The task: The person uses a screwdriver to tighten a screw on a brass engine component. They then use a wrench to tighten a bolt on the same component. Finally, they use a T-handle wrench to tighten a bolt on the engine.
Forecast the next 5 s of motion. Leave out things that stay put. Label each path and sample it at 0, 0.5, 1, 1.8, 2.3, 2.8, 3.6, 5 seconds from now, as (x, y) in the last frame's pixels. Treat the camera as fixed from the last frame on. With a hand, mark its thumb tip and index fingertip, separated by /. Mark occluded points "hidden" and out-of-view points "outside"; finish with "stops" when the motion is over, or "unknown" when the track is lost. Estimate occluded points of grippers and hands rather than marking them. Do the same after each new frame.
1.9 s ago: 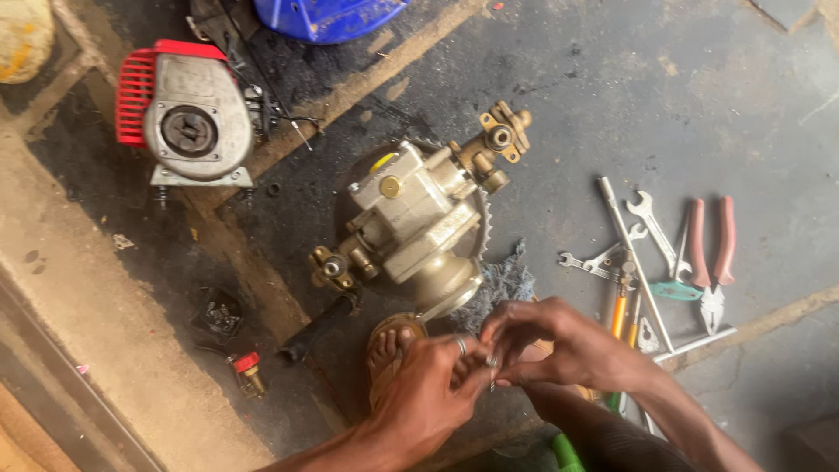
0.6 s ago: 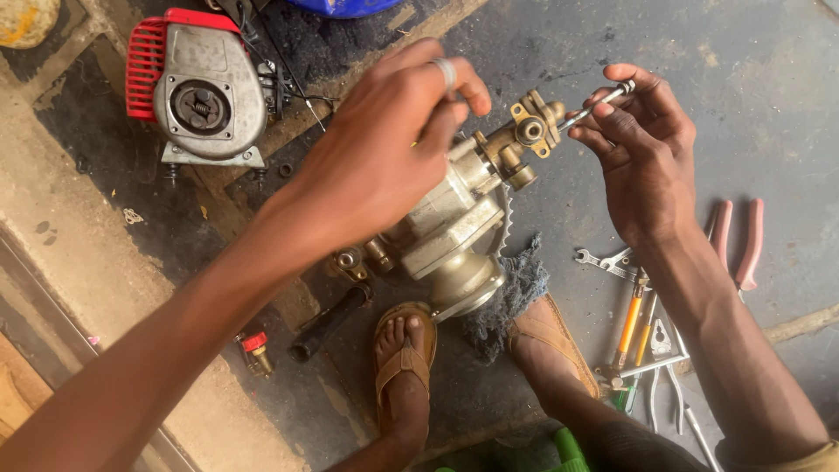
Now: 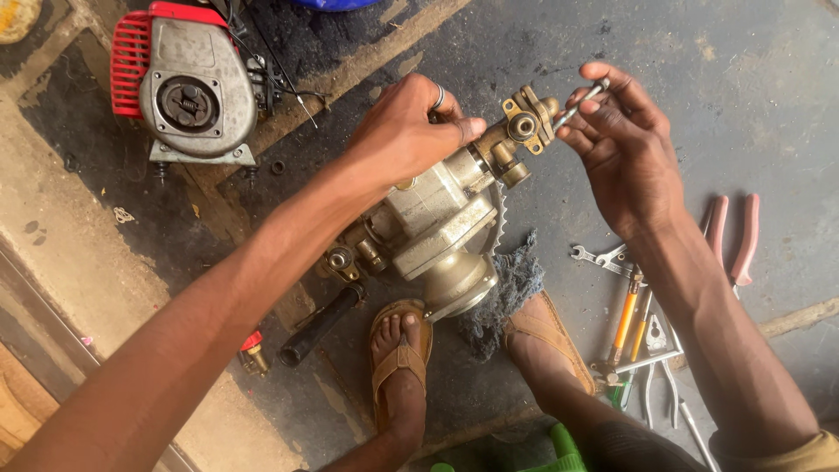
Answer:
long steel bolt: (581, 104) (582, 105) (589, 114) (578, 117) (564, 123) (553, 129) (537, 138) (524, 151)
left hand: (477, 132)/(461, 144) (477, 133)/(459, 140) (469, 134)/(460, 139) (525, 151)/(524, 95) (551, 151)/(544, 68) (464, 148)/(452, 138) (467, 133)/(458, 134) (486, 166)/(471, 142)
right hand: (585, 104)/(586, 70) (587, 110)/(587, 72) (604, 105)/(600, 98) (590, 105)/(582, 98) (566, 119)/(560, 119) (580, 114)/(558, 113) (572, 113)/(573, 105) (561, 124)/(562, 120)

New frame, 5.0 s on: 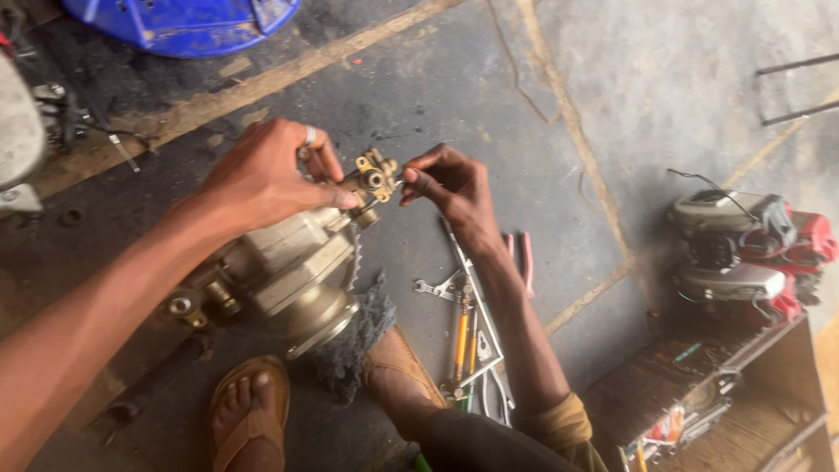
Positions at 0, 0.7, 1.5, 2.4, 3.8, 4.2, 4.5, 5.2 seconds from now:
left hand: (347, 209)/(331, 186) (351, 216)/(335, 191) (357, 216)/(338, 193) (357, 221)/(348, 188) (339, 243)/(343, 197) (346, 233)/(346, 189) (351, 217)/(342, 196) (340, 186)/(325, 182)
right hand: (410, 176)/(410, 172) (414, 185)/(413, 178) (409, 179)/(414, 181) (408, 186)/(413, 186) (412, 187)/(411, 184) (418, 179)/(422, 201) (426, 174)/(407, 216) (412, 208)/(369, 236)

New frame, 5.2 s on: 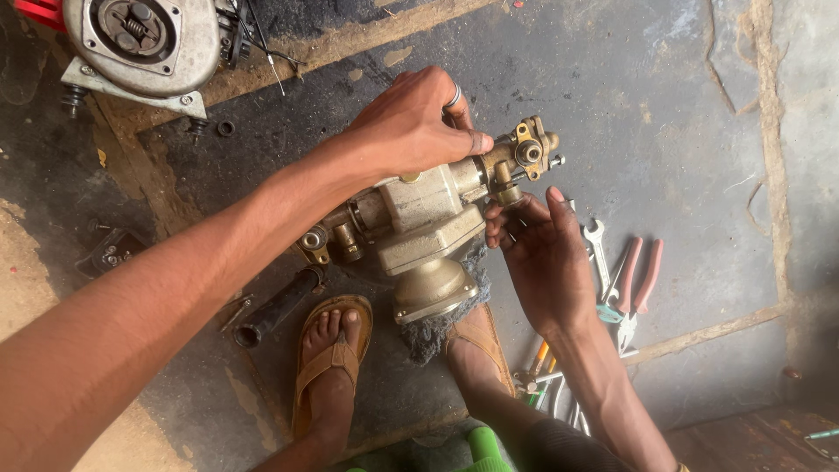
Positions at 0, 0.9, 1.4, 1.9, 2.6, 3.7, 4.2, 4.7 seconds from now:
long steel bolt: (537, 170) (524, 173) stops
right hand: (558, 190)/(500, 209) (557, 153)/(553, 166) (565, 152)/(545, 161) (549, 153)/(556, 189) (555, 157)/(551, 186) (553, 157)/(561, 197) (550, 162)/(546, 175) (570, 151)/(565, 196)

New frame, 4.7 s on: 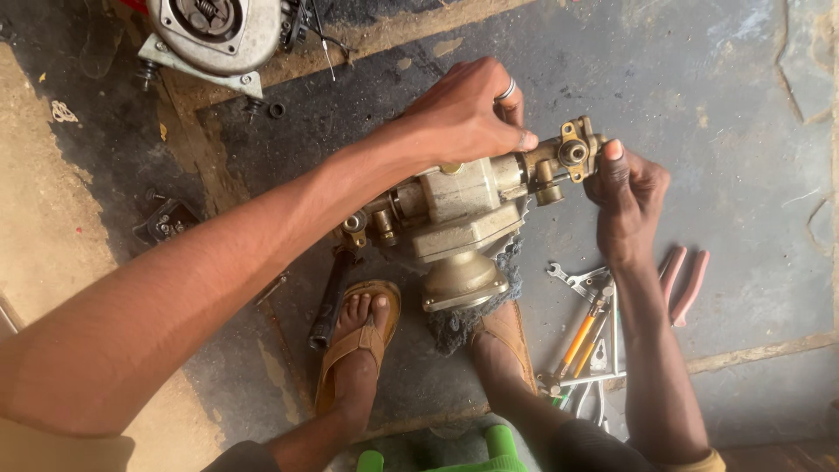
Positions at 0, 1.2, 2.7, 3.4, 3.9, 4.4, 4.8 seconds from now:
long steel bolt: hidden (617, 119) (571, 122) (565, 131) (559, 132) (552, 136) (549, 134)
left hand: (525, 147)/(508, 142) (555, 113)/(562, 117) (569, 121)/(551, 123) (514, 147)/(496, 136) (512, 144)/(505, 143) (509, 144)/(505, 141) (505, 142)/(504, 140)
right hand: (618, 153)/(607, 198) (652, 107)/(670, 107) (576, 121)/(586, 115) (604, 128)/(605, 113) (598, 124)/(597, 116) (602, 102)/(609, 145) (585, 104)/(593, 137)

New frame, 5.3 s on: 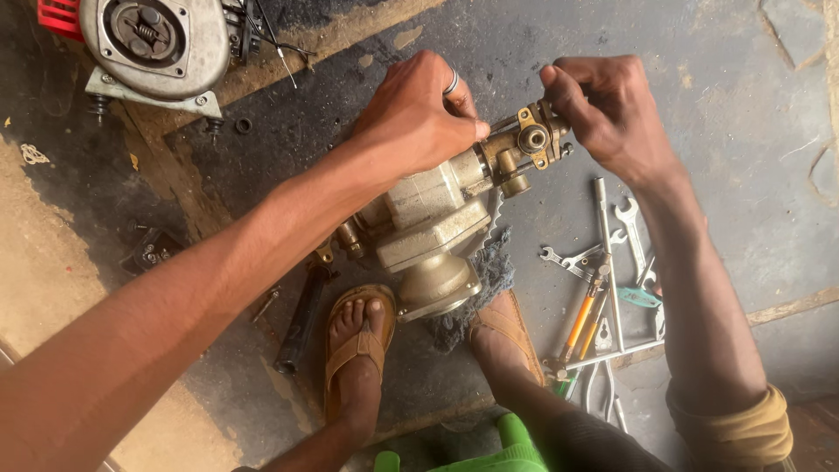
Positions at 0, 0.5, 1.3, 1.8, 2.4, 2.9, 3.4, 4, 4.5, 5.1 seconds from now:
long steel bolt: (265, 304) (265, 304) (265, 304) (265, 304) (265, 304) (265, 304) (289, 294) (305, 284) (328, 271) (344, 255)
frayed blue-grey rag: (481, 285) (481, 285) (481, 285) (481, 285) (481, 285) (440, 308) (440, 311) (455, 324) (464, 323) (482, 317)
left hand: (470, 135)/(469, 132) (474, 130)/(468, 126) (481, 131)/(473, 130) (480, 133)/(471, 129) (480, 131)/(471, 117) (200, 259)/(187, 233) (290, 306)/(278, 294) (307, 308)/(302, 288) (282, 294)/(284, 281) (309, 277)/(307, 267)
right hand: (546, 84)/(567, 121) (543, 89)/(558, 106) (560, 96)/(561, 113) (559, 106)/(558, 112) (543, 236)/(520, 236) (483, 296)/(462, 259) (468, 299)/(481, 301) (482, 330)/(455, 291) (475, 337)/(459, 309) (480, 334)/(473, 303)

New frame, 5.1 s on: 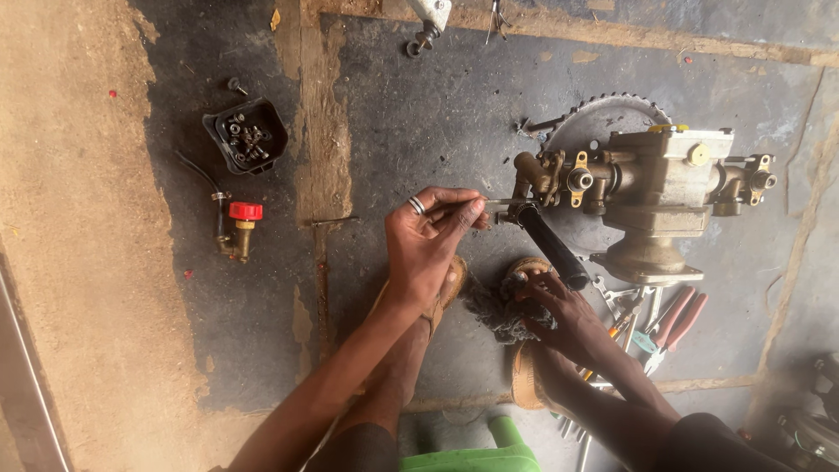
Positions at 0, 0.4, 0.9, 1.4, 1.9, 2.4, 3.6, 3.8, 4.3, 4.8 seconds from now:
long steel bolt: (496, 202) (491, 205) (490, 207) (482, 203) (482, 193) (466, 193) (460, 190) (453, 190) hidden hidden
frayed blue-grey rag: (503, 309) (506, 303) (489, 296) stops
left hand: (477, 209)/(478, 199) (476, 213)/(478, 202) (470, 208)/(477, 205) (464, 199)/(473, 199) (469, 201)/(476, 191) (462, 198)/(467, 188) (458, 184)/(452, 178) (453, 187)/(450, 178) (463, 194)/(460, 179) (469, 193)/(467, 179)
right hand: (524, 323)/(521, 293) (550, 352)/(527, 308) (623, 302)/(613, 221) (528, 226)/(526, 152) (522, 148)/(514, 145) (502, 143)/(497, 144) (490, 135)/(485, 141) (494, 130)/(490, 134) (484, 145)/(496, 139) (477, 151)/(495, 140)

